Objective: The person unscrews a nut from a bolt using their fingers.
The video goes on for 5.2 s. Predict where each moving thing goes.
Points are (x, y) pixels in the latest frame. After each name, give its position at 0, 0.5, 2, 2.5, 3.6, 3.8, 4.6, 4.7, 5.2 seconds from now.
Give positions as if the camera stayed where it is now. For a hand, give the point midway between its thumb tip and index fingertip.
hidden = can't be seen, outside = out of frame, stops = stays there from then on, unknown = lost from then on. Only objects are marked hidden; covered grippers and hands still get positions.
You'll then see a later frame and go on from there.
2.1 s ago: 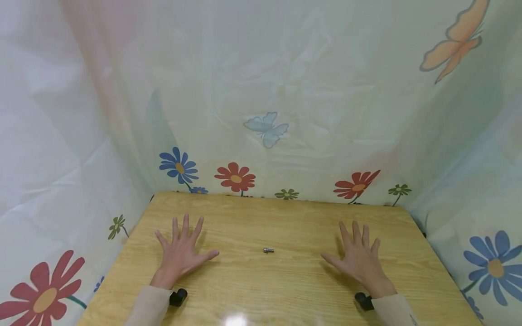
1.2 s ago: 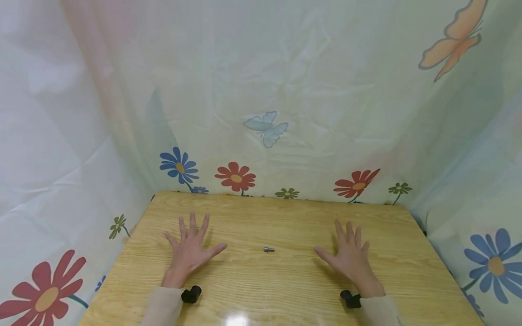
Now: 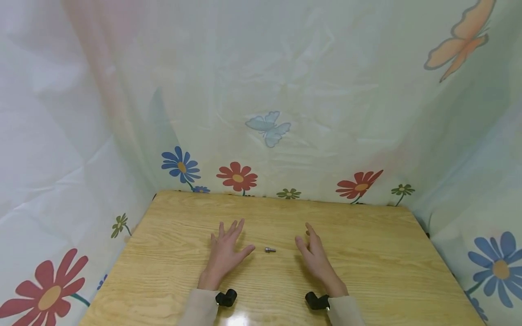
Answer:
left hand: (260, 233) (265, 242) (279, 251) (281, 247) (275, 244) stops
right hand: (313, 229) (295, 234) (283, 250) (285, 247) (279, 241) (277, 242) (276, 245) (276, 245) (280, 240)

